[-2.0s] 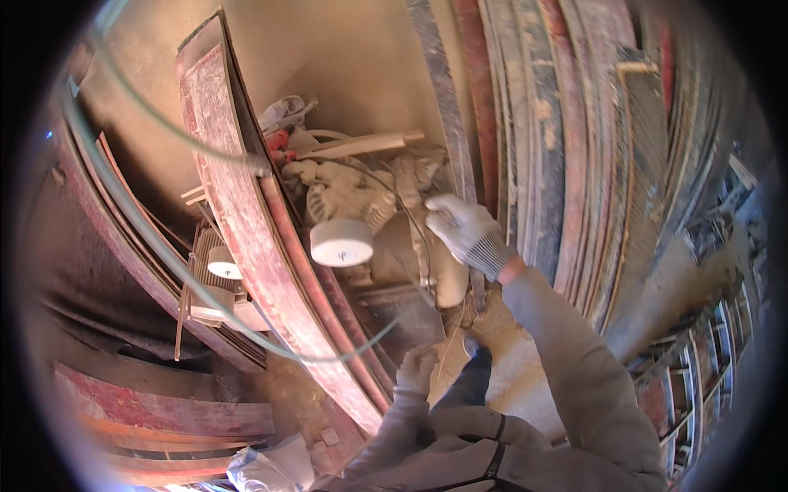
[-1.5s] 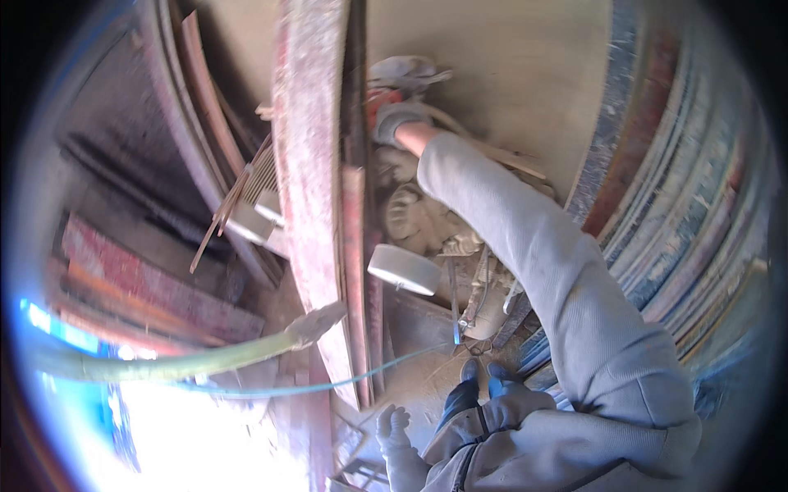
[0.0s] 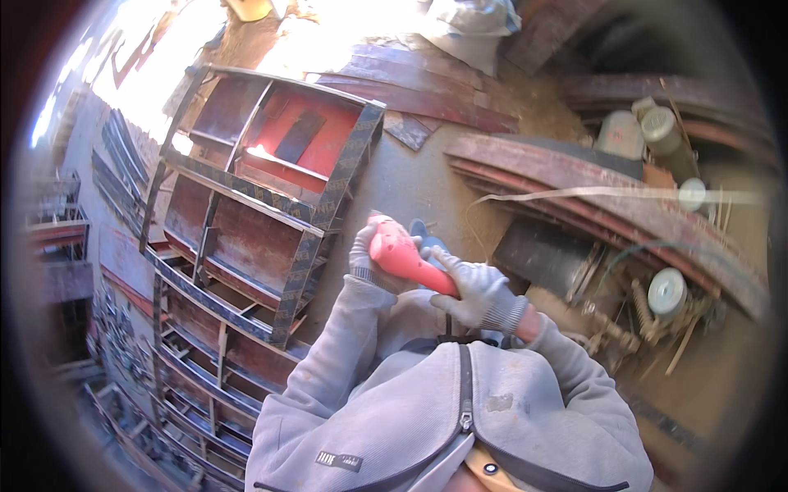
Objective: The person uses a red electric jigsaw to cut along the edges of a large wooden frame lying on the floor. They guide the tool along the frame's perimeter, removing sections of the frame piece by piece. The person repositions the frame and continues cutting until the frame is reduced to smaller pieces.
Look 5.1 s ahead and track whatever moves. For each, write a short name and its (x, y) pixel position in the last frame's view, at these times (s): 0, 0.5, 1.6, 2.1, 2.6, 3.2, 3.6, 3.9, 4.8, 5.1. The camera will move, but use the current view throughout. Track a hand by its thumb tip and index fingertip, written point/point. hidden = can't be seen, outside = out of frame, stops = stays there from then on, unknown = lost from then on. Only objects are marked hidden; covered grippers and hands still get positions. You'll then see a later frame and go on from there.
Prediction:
red electric drill: (398, 252) (386, 113) (374, 88) (366, 82) (364, 89) (360, 85) (368, 96) (367, 87) (312, 208) (312, 208)
left hand: (373, 219)/(404, 222) (392, 124)/(399, 132) (395, 107)/(386, 127) (382, 105)/(377, 119) (377, 124)/(372, 133) (370, 104)/(372, 107) (373, 114)/(374, 117) (376, 103)/(375, 110) (334, 210)/(332, 224) (337, 211)/(333, 223)
right hand: (440, 301)/(438, 255) (419, 139)/(409, 118) (411, 103)/(399, 96) (399, 98)/(395, 94) (386, 100)/(387, 99) (376, 93)/(374, 92) (388, 98)/(384, 98) (393, 95)/(388, 94) (350, 204)/(340, 198) (349, 208)/(341, 199)

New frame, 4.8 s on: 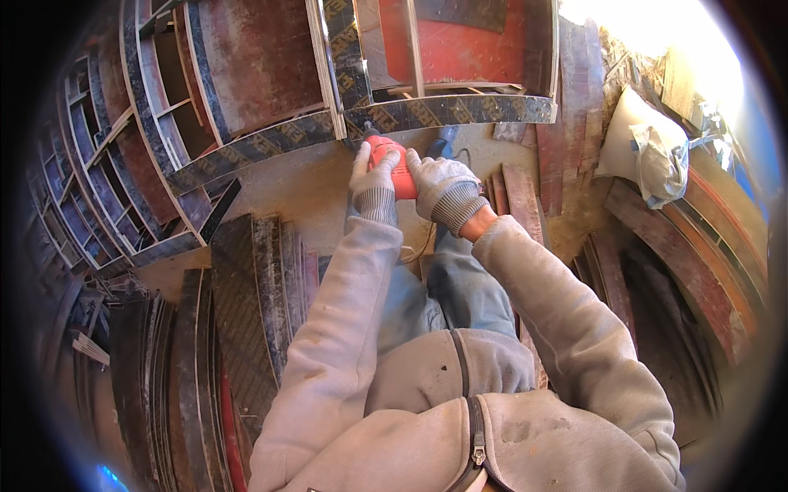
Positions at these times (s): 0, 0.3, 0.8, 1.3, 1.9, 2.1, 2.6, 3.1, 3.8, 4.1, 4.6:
red electric drill: (390, 162) (389, 162) (383, 161) (370, 154) (362, 148) (358, 146) (348, 185) (325, 174) (313, 162) (313, 163) (318, 158)
left hand: (394, 151)/(368, 146) (393, 153)/(369, 144) (382, 153)/(361, 144) (370, 146)/(358, 137) (353, 140)/(361, 136) (356, 133)/(363, 129) (344, 174)/(328, 169) (325, 162)/(310, 158) (311, 149)/(315, 145) (311, 152)/(313, 149) (311, 149)/(319, 145)
right hand: (423, 190)/(421, 163) (416, 190)/(418, 159) (408, 185)/(412, 167) (394, 177)/(399, 169) (368, 165)/(373, 165) (386, 158)/(387, 160) (371, 209)/(375, 186) (351, 202)/(351, 180) (330, 188)/(333, 183) (320, 182)/(327, 174) (327, 176)/(330, 167)

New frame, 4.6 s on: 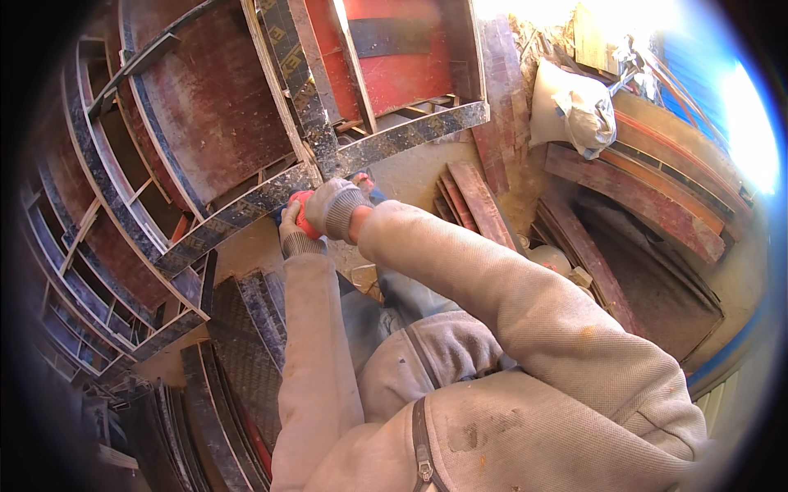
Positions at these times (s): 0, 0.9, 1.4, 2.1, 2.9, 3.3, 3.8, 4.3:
red electric drill: (305, 209) (313, 202) (297, 209) (218, 284) (182, 289) (177, 292) stops
left hand: (292, 201)/(297, 196) (297, 191)/(301, 183) (289, 186)/(297, 178) (215, 272)/(204, 265) (178, 276)/(179, 272) (176, 278)/(177, 278) (175, 276)/(176, 273) (170, 277)/(172, 271)
right hand: (324, 223)/(323, 215) (331, 212)/(331, 205) (311, 205)/(314, 199) (245, 296)/(238, 283) (191, 309)/(190, 298) (187, 311)/(186, 303) (179, 307)/(180, 300) (175, 305)/(176, 298)

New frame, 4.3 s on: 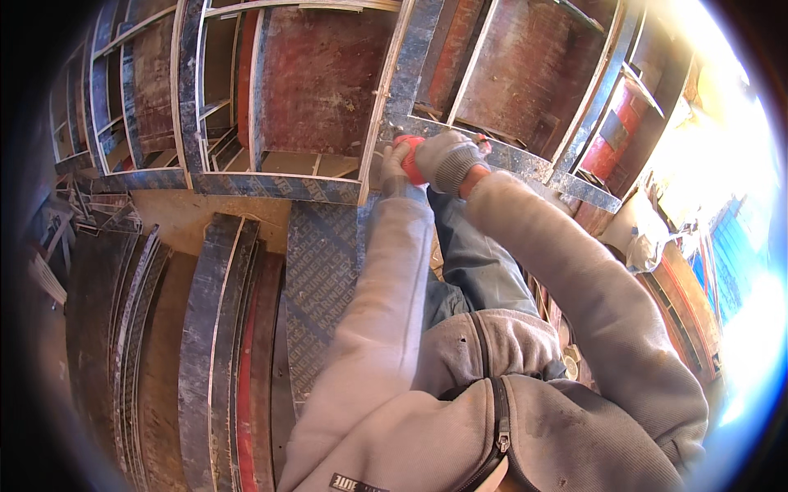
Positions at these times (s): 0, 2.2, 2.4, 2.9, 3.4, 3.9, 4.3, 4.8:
red electric drill: (410, 156) (352, 225) (347, 216) (340, 215) (348, 221) stops
left hand: (402, 141)/(398, 137) (360, 206)/(358, 200) (365, 164)/(372, 160) (369, 144)/(374, 138) (348, 207)/(352, 199) (343, 209)/(342, 204) (342, 203)/(347, 198) (346, 199)/(351, 194)
right hand: (434, 175)/(434, 169) (364, 227)/(367, 219) (365, 194)/(369, 187) (360, 182)/(366, 178) (358, 243)/(363, 239) (356, 241)/(360, 237) (362, 242)/(365, 233) (363, 241)/(365, 233)

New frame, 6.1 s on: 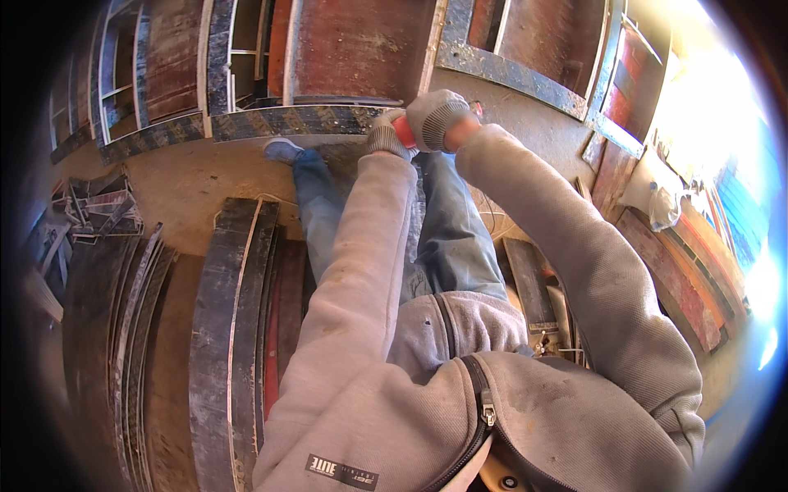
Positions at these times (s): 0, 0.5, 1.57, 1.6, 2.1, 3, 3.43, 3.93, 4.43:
red electric drill: (404, 129) (423, 138) (405, 168) (397, 170) (228, 163) (229, 156) (227, 158) (223, 156) (226, 145)
left hand: (402, 110)/(413, 109) (411, 124)/(408, 122) (406, 161)/(387, 156) (393, 160)/(374, 155) (229, 153)/(225, 151) (232, 144)/(227, 144) (231, 146)/(226, 145) (225, 147)/(228, 145) (235, 137)/(239, 136)
right hand: (428, 142)/(428, 132) (445, 144)/(443, 138) (435, 194)/(437, 177) (421, 195)/(423, 177) (244, 185)/(245, 167) (238, 179)/(245, 162) (233, 185)/(240, 168) (221, 174)/(228, 165) (218, 156)/(224, 151)

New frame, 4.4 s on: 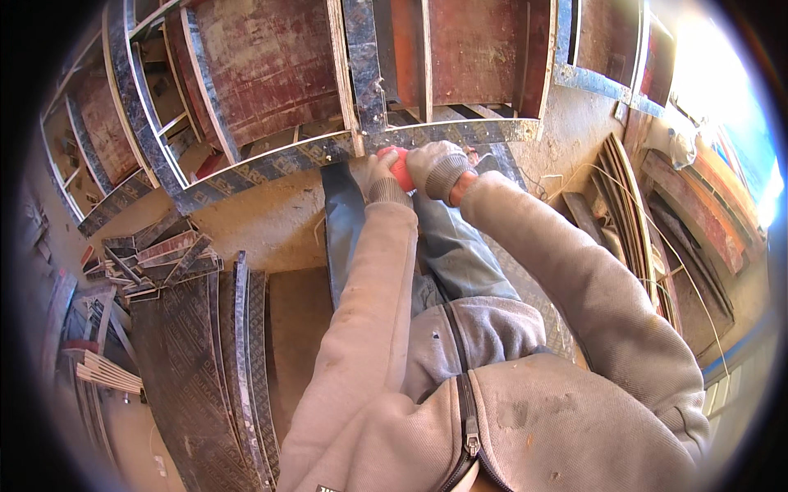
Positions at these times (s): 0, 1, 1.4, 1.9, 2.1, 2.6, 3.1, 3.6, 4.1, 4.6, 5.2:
red electric drill: (398, 165) (365, 192) (361, 189) (355, 180) (351, 179) (332, 186) (344, 177) (343, 176) (353, 181) (252, 250) (198, 240)
left hand: (389, 153)/(388, 152) (367, 187)/(347, 182) (362, 181)/(343, 177) (351, 165)/(333, 161) (344, 166)/(342, 162) (325, 159)/(337, 152) (329, 169)/(339, 161) (333, 159)/(343, 152) (349, 165)/(341, 159) (253, 239)/(240, 230) (196, 230)/(192, 220)
right hand: (420, 181)/(420, 174) (407, 239)/(402, 199) (394, 218)/(393, 197) (378, 203)/(380, 191) (370, 198)/(376, 191) (342, 179)/(349, 175) (355, 197)/(357, 197) (358, 194)/(360, 184) (381, 204)/(381, 196) (274, 276)/(273, 256) (215, 262)/(215, 249)

